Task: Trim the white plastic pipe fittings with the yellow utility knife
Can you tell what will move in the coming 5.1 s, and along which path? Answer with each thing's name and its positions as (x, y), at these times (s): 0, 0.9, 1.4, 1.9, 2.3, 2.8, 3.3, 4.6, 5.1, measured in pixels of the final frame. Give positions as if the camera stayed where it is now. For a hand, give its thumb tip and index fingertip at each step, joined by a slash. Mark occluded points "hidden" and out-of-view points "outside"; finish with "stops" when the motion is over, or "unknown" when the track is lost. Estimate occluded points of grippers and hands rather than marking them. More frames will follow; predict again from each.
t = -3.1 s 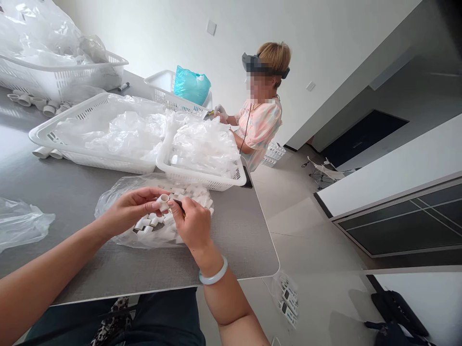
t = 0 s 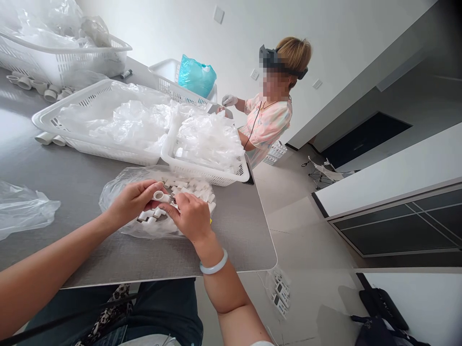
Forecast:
yellow utility knife: (175, 201) (181, 198) (180, 198) (181, 199) (178, 197) (179, 198) (179, 196) (179, 199) (178, 191)
right hand: (156, 204)/(176, 210) (167, 200)/(179, 204) (165, 198)/(178, 205) (163, 200)/(179, 206) (166, 198)/(178, 207) (166, 196)/(177, 210) (166, 198)/(178, 208) (165, 197)/(178, 204) (175, 194)/(175, 197)

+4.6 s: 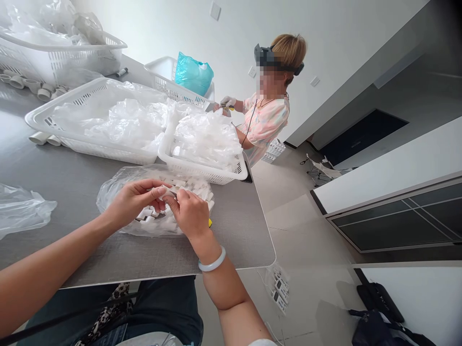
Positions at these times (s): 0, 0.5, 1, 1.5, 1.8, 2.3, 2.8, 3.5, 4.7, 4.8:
white plastic pipe fitting: (167, 194) (161, 185) (162, 186) (164, 186) (165, 186) (167, 188) (165, 186) (165, 187) stops
left hand: (167, 189)/(170, 190) (158, 177)/(162, 183) (159, 184)/(168, 182) (163, 187)/(168, 185) (162, 186)/(167, 184) (165, 187)/(169, 180) (166, 192)/(167, 183) (164, 195)/(163, 187) (166, 194)/(167, 189) (166, 192)/(168, 188)
right hand: (163, 196)/(176, 203) (173, 193)/(173, 196) (159, 191)/(173, 198) (164, 193)/(174, 200) (163, 194)/(176, 203) (168, 193)/(177, 202) stops

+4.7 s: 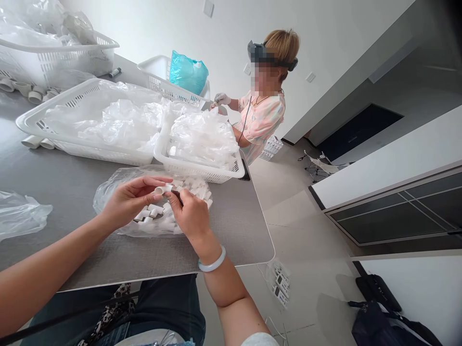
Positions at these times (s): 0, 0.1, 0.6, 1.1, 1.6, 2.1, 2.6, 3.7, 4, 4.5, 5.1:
yellow utility knife: (178, 195) (178, 195) (179, 196) (189, 205) (191, 204) (190, 204) (192, 206) (190, 207) stops

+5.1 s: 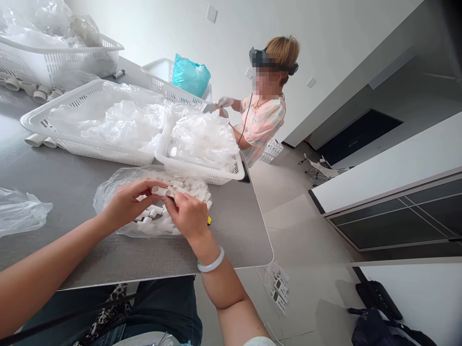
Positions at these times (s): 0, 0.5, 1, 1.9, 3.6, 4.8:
yellow utility knife: (188, 209) (187, 205) (180, 197) (178, 201) (180, 198) (189, 208)

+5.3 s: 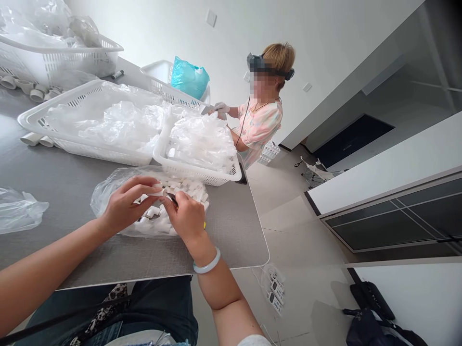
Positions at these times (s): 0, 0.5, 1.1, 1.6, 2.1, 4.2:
white plastic pipe fitting: (159, 191) (163, 194) (158, 198) (158, 196) (158, 197) (148, 191)
yellow utility knife: (175, 201) (177, 198) (187, 207) (189, 208) (191, 208) (209, 232)
left hand: (157, 194)/(159, 196) (159, 190)/(167, 192) (156, 188)/(161, 198) (158, 188)/(160, 197) (159, 186)/(159, 197) (154, 179)/(151, 189)
right hand: (159, 199)/(171, 208) (161, 198)/(175, 202) (160, 201)/(174, 205) (157, 202)/(172, 207) (153, 201)/(171, 207) (182, 173)/(172, 172)

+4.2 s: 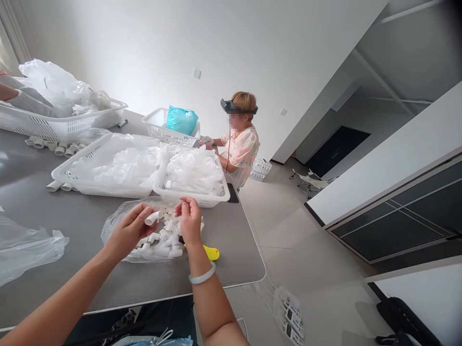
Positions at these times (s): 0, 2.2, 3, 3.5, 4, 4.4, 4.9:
white plastic pipe fitting: (152, 218) (156, 216) (162, 210) (164, 212) (160, 214) stops
left hand: (157, 208)/(154, 217) (160, 218)/(158, 215) (156, 210)/(158, 207) (159, 214)/(159, 213) (154, 212)/(149, 221) (155, 214)/(157, 212) (154, 209)/(151, 212)
right hand: (179, 200)/(171, 200) (158, 223)/(152, 209) (166, 203)/(161, 196) (173, 205)/(167, 204) (158, 215)/(156, 210) (157, 217)/(159, 211) (157, 217)/(154, 207)

